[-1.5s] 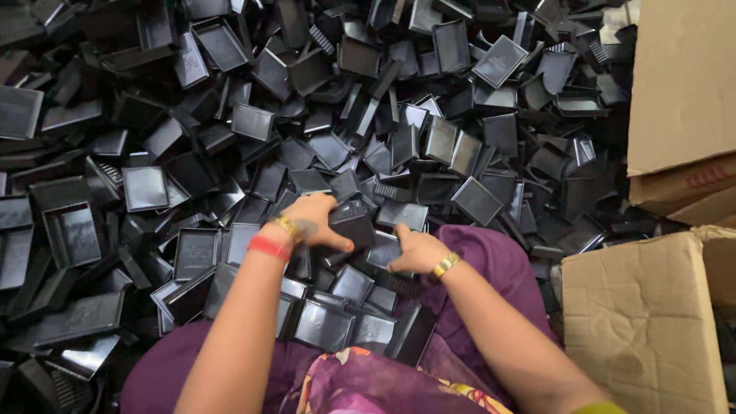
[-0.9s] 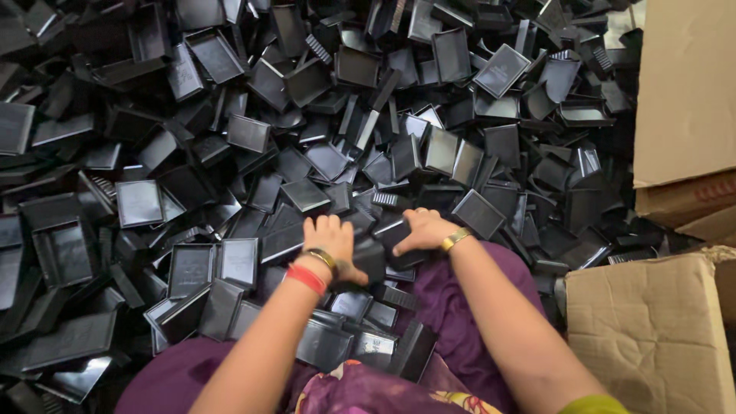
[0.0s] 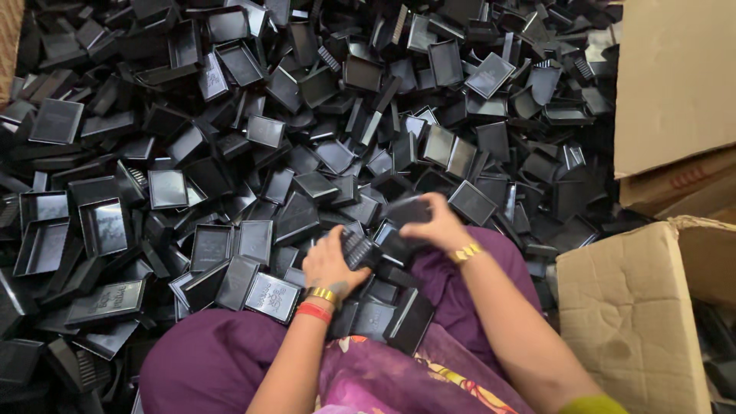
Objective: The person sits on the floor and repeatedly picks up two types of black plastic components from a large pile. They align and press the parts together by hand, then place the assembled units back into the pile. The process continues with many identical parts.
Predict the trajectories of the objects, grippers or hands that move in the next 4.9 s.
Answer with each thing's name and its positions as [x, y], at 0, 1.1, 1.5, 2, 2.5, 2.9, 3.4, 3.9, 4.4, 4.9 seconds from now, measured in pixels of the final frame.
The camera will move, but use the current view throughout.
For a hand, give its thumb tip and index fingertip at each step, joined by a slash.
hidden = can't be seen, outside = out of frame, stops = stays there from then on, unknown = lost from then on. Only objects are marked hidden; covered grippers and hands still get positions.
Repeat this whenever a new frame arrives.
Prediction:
black plastic case: [408, 213] [394, 241] [394, 241] hidden hidden hidden hidden hidden hidden hidden
black plastic case: hidden hidden [362, 277] [372, 295] [352, 314] [354, 347] [379, 339] [384, 343] [354, 317] [400, 267]
black plastic case: hidden hidden hidden [401, 232] [396, 260] [407, 258] [432, 308] [426, 347] hidden hidden
left hand: [366, 273]/[336, 227] [354, 251]/[341, 224] [366, 276]/[344, 265] [373, 297]/[364, 271] [333, 329]/[345, 282] [330, 378]/[359, 307] [345, 379]/[375, 323] [357, 388]/[387, 349] [336, 351]/[371, 291] [398, 271]/[361, 222]
right hand: [409, 232]/[424, 200] [428, 267]/[421, 235] [412, 233]/[402, 212] [416, 235]/[389, 215] [411, 265]/[384, 247] [425, 283]/[395, 253] [430, 318]/[394, 294] [447, 358]/[400, 329] [735, 299]/[638, 217] [404, 297]/[430, 214]

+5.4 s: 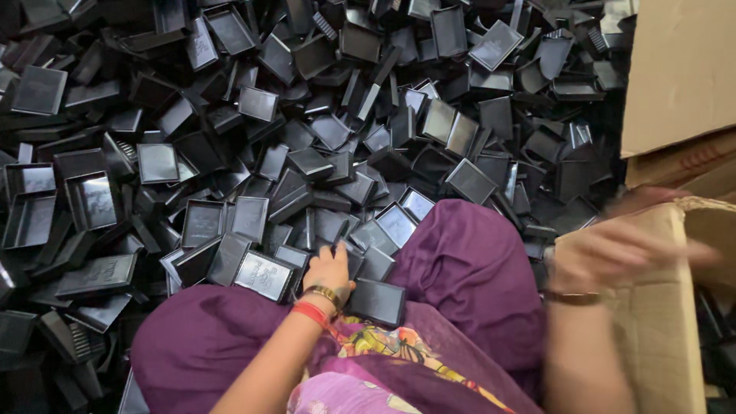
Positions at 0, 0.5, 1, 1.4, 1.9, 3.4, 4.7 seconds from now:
black plastic case: [376, 301] [398, 297] [383, 283] [467, 240] hidden hidden hidden
black plastic case: [348, 262] [356, 277] [352, 247] [368, 266] [405, 224] hidden hidden
black plastic case: hidden hidden hidden hidden hidden [338, 262] [366, 248]
left hand: [352, 283]/[336, 242] [357, 279]/[333, 252] [361, 267]/[343, 235] [370, 287]/[357, 256] [398, 232]/[376, 199] [341, 240]/[311, 228] [367, 233]/[323, 206]
right hand: [642, 273]/[620, 244] [384, 297]/[387, 266] [373, 276]/[382, 252] [513, 245]/[496, 206] [411, 256]/[415, 214] [366, 261]/[385, 227] [374, 215]/[354, 235]

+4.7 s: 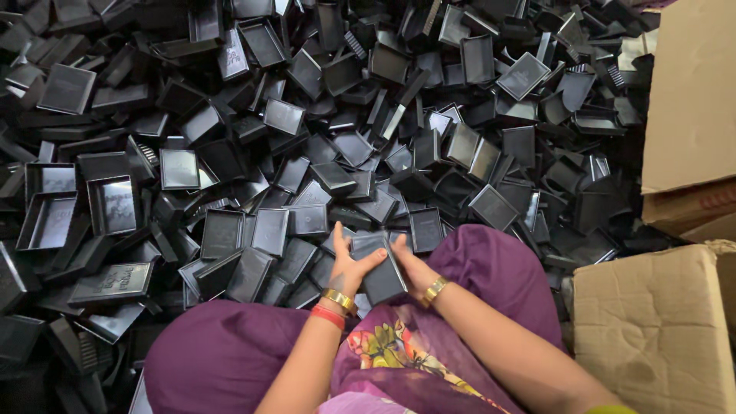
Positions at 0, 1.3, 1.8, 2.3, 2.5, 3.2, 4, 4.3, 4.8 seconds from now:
black plastic case: hidden [342, 236] [352, 237] [373, 225] [446, 192] hidden hidden hidden hidden
black plastic case: hidden hidden hidden hidden hidden [376, 253] [389, 264] [396, 249] [402, 245]
left hand: [382, 252]/[338, 222] [349, 265]/[303, 243] [359, 278]/[313, 249] [373, 294]/[337, 266] [382, 310]/[352, 269] [348, 252]/[352, 243] [377, 278]/[341, 271] [391, 281]/[373, 273] [391, 271]/[355, 258]
right hand: [389, 234]/[366, 253] [346, 248]/[357, 222] [348, 248]/[372, 236] [373, 230]/[383, 215] [493, 198]/[475, 182] [378, 269]/[375, 254] [382, 252]/[377, 257] [395, 236]/[384, 246] [408, 228]/[390, 236]

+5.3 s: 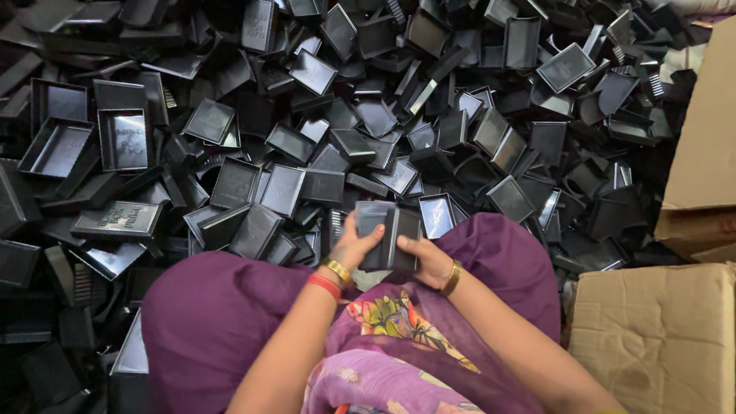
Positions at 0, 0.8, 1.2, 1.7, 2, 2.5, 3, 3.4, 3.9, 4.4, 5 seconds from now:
black plastic case: hidden hidden hidden [336, 251] [332, 252] [334, 250] [373, 212] [374, 208] hidden hidden hidden
stack of black plastic cases: hidden hidden hidden hidden hidden hidden hidden hidden [327, 168] [325, 195] [336, 188]
left hand: [387, 225]/[360, 202] [354, 233]/[352, 208] [338, 228]/[319, 199] [269, 207]/[260, 182] [261, 208]/[245, 180] [305, 209]/[261, 171] [364, 207]/[348, 191] [358, 191]/[345, 176] [338, 182]/[318, 148] [327, 192]/[320, 182] [338, 181]/[335, 178]
right hand: [401, 237]/[385, 230] outside [581, 216]/[531, 180] [340, 267]/[347, 221] [334, 257]/[347, 226] [337, 251]/[341, 222] [396, 194]/[384, 190] [380, 207]/[368, 196] [713, 309]/[719, 272] [360, 201]/[342, 155] [387, 192]/[395, 169]

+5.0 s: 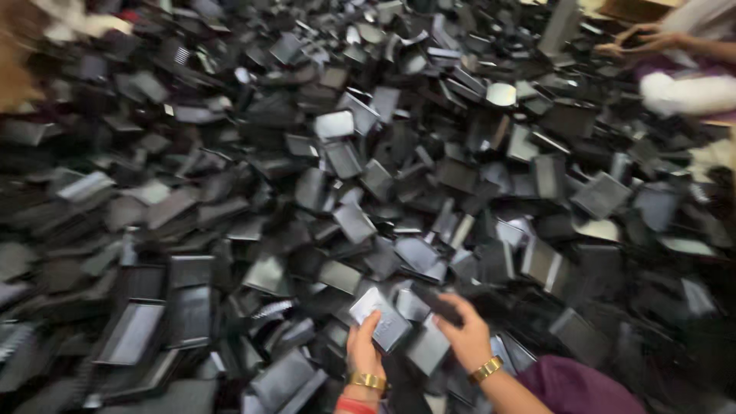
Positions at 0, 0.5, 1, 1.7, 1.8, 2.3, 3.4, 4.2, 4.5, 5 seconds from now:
stack of black plastic cases: [379, 319] [421, 320] [382, 307] [427, 321] [433, 329] [677, 366] hidden hidden hidden hidden
stack of black plastic cases: hidden hidden hidden hidden hidden hidden [455, 312] [428, 345] [423, 358] [457, 304]
left hand: [381, 313]/[377, 306] [420, 327]/[416, 308] [379, 305]/[363, 301] [422, 322]/[408, 290] [432, 332]/[406, 287] [384, 301]/[390, 293] [390, 347]/[359, 307] [402, 335]/[392, 327] [388, 327]/[396, 316] [391, 309]/[386, 289]
right hand: [433, 321]/[439, 295] [471, 307]/[470, 292] [416, 334]/[419, 299] [471, 316]/[449, 309] [461, 330]/[452, 302] [715, 392]/[646, 347] [450, 317]/[456, 305] [430, 337]/[422, 330] [420, 350]/[413, 329] [463, 296]/[455, 290]

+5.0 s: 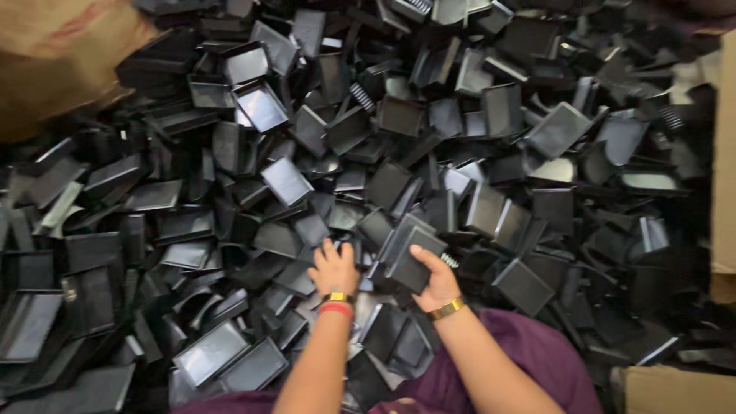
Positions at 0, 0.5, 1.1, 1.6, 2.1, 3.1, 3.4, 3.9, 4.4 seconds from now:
stack of black plastic cases: [412, 255] [497, 223] hidden hidden hidden hidden hidden hidden hidden
black plastic case: hidden [259, 295] [424, 331] hidden hidden hidden hidden hidden hidden
ribbed black plastic case: hidden hidden hidden hidden hidden [391, 279] [370, 300] [361, 293] [352, 291]
left hand: [350, 263]/[344, 243] [252, 302]/[232, 296] [411, 342]/[390, 297] [306, 297]/[275, 269] [338, 304]/[334, 284] [364, 295]/[345, 264] [366, 301]/[356, 275] [362, 301]/[345, 278] [354, 296]/[334, 273]
right hand: [417, 247]/[411, 241] [551, 239]/[530, 220] [453, 351]/[447, 296] outside [433, 257]/[428, 247] [406, 266]/[391, 265] [375, 292]/[366, 278] [370, 292]/[365, 279] [365, 293]/[360, 277]

